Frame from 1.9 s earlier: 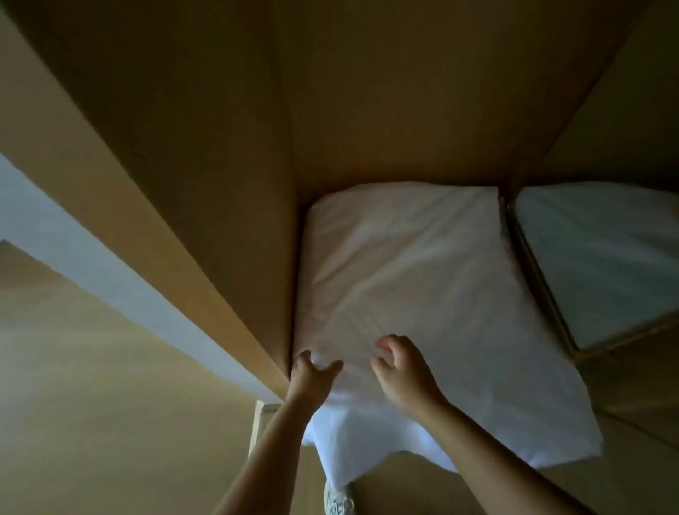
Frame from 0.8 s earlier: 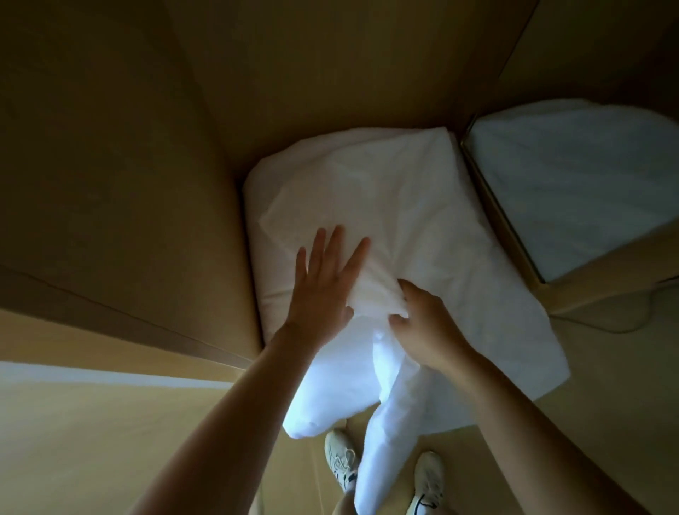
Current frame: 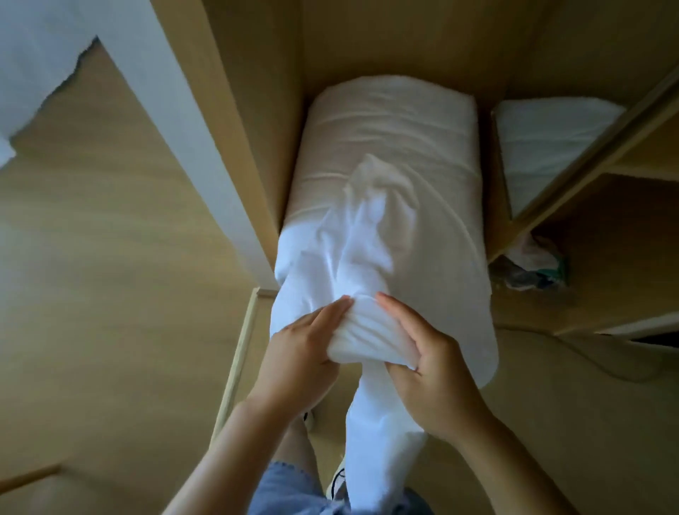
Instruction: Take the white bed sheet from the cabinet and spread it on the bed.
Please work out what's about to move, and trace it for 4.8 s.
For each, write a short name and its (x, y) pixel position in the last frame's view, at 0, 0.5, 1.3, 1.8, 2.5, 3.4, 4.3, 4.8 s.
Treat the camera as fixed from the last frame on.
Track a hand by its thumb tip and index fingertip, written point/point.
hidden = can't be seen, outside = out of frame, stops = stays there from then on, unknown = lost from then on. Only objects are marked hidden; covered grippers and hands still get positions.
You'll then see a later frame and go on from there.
white bed sheet: (377, 308) (74, 391) outside outside outside outside outside outside
left hand: (324, 353)/(348, 302) (42, 407)/(110, 391) outside outside outside outside outside outside
right hand: (383, 352)/(373, 294) (95, 384)/(2, 366) outside outside outside outside outside outside

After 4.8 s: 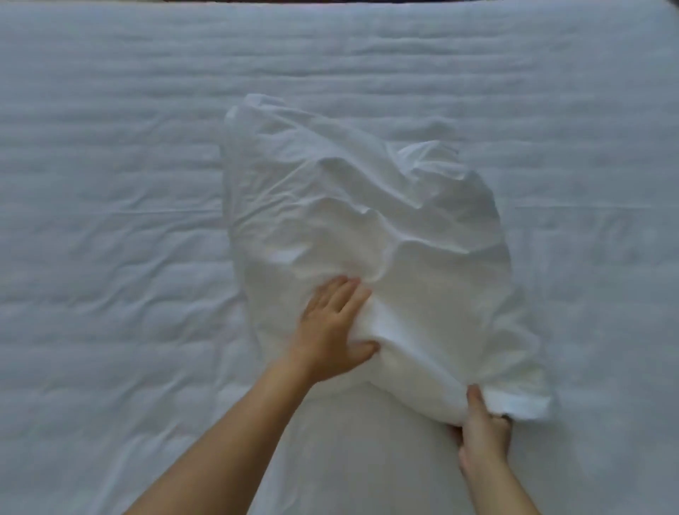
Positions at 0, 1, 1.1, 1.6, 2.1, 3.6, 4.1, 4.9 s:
white bed sheet: (382, 255) (356, 248) (364, 250) (366, 246) (242, 360) (483, 429) (552, 438) (551, 472)
left hand: (378, 340)/(360, 288) (284, 286)/(305, 275) (273, 285)/(288, 273) (339, 277)/(296, 274) (87, 437)/(109, 374) outside outside/(666, 425) (568, 495)/(531, 463)
right hand: (467, 386)/(481, 391) (301, 311)/(316, 278) (327, 296)/(324, 286) (356, 299)/(345, 280) (190, 419)/(177, 401) outside outside outside

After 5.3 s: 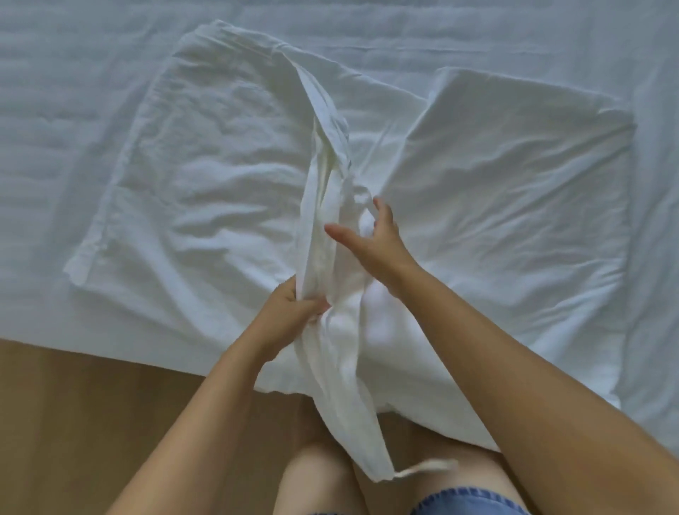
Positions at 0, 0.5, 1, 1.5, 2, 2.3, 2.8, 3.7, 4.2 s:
white bed sheet: (350, 223) (240, 228) (225, 221) (214, 247) (159, 261) (176, 265) (178, 279) (190, 192) (160, 195)
left hand: (331, 305)/(339, 286) (200, 257)/(202, 238) (147, 268)/(159, 273) (128, 314)/(133, 304) (99, 345)/(77, 342) (128, 339)/(126, 353) (133, 347)/(117, 342) (124, 167)/(83, 157) (5, 169)/(12, 175)
right hand: (324, 226)/(370, 196) (185, 334)/(180, 336) (205, 259)/(231, 237) (152, 299)/(165, 294) (42, 341)/(47, 314) (107, 302)/(104, 268) (128, 290)/(106, 251) (172, 101)/(211, 56) (162, 180)/(181, 127)

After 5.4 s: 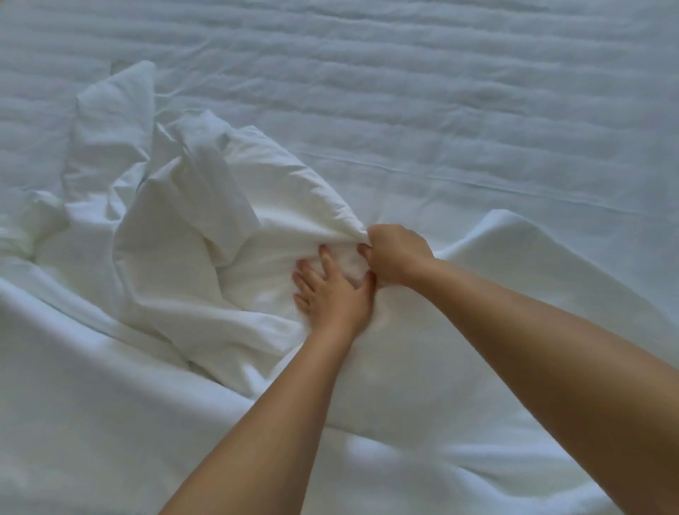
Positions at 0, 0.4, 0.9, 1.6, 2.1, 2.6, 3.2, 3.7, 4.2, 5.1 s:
white bed sheet: (286, 334) (463, 224) (502, 214) (598, 283) (556, 337) (401, 329) (162, 279) (93, 279) (84, 266) (55, 253)
left hand: (372, 268)/(318, 243) outside/(659, 100) (630, 254)/(595, 207) outside outside/(669, 461) (324, 423)/(314, 371) (42, 283)/(10, 260) outside/(26, 283) (36, 239)/(45, 231) outside/(68, 244)
right hand: (360, 238)/(369, 241) outside outside outside outside (349, 428)/(375, 379) (66, 310)/(106, 288) (50, 275)/(52, 278) (17, 289)/(9, 291) outside

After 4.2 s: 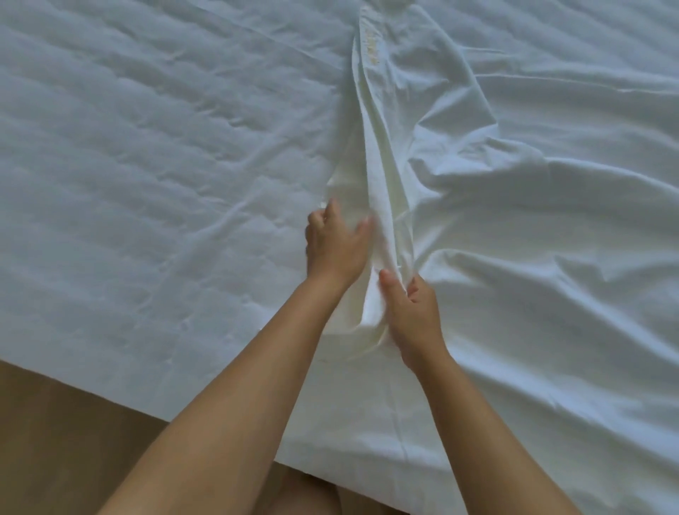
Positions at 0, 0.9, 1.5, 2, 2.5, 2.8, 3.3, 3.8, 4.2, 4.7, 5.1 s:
white bed sheet: (488, 265) (552, 271) (582, 318) (642, 357) outside outside outside outside outside outside outside
left hand: (368, 216)/(335, 199) (431, 207)/(396, 225) (508, 396)/(531, 387) (638, 415)/(645, 417) outside outside outside outside outside outside outside
right hand: (382, 268)/(372, 268) (462, 317)/(452, 301) (579, 334)/(576, 314) (657, 437)/(653, 435) outside outside outside outside outside outside outside

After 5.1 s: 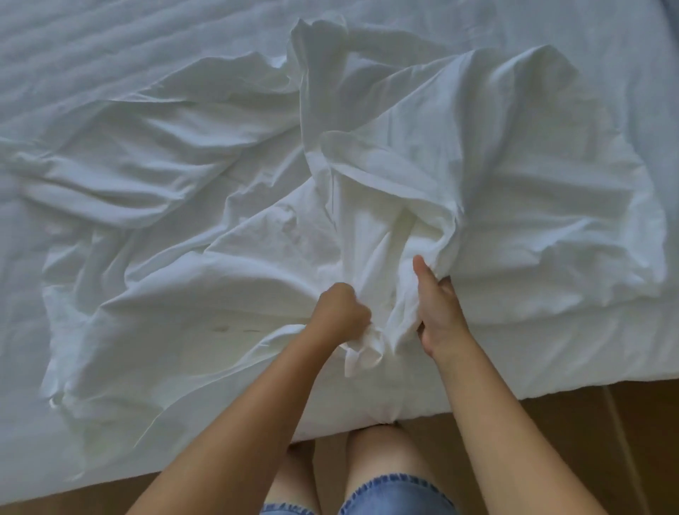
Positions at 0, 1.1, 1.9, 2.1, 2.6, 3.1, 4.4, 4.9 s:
white bed sheet: (334, 228) (226, 224) (238, 247) (235, 250) (234, 261) (245, 261) (238, 277) (269, 298)
left hand: (358, 314)/(358, 310) (182, 201)/(152, 192) (226, 300)/(229, 300) (209, 278)/(208, 280) (245, 305)/(247, 315) (239, 363)/(203, 319) (236, 384)/(227, 404) (368, 469)/(345, 479)
right hand: (410, 258)/(411, 253) (241, 253)/(238, 240) (220, 285)/(237, 294) (259, 319)/(264, 304) (235, 340)/(238, 337) (266, 350)/(334, 361) (285, 362)/(329, 347) (395, 330)/(392, 348)

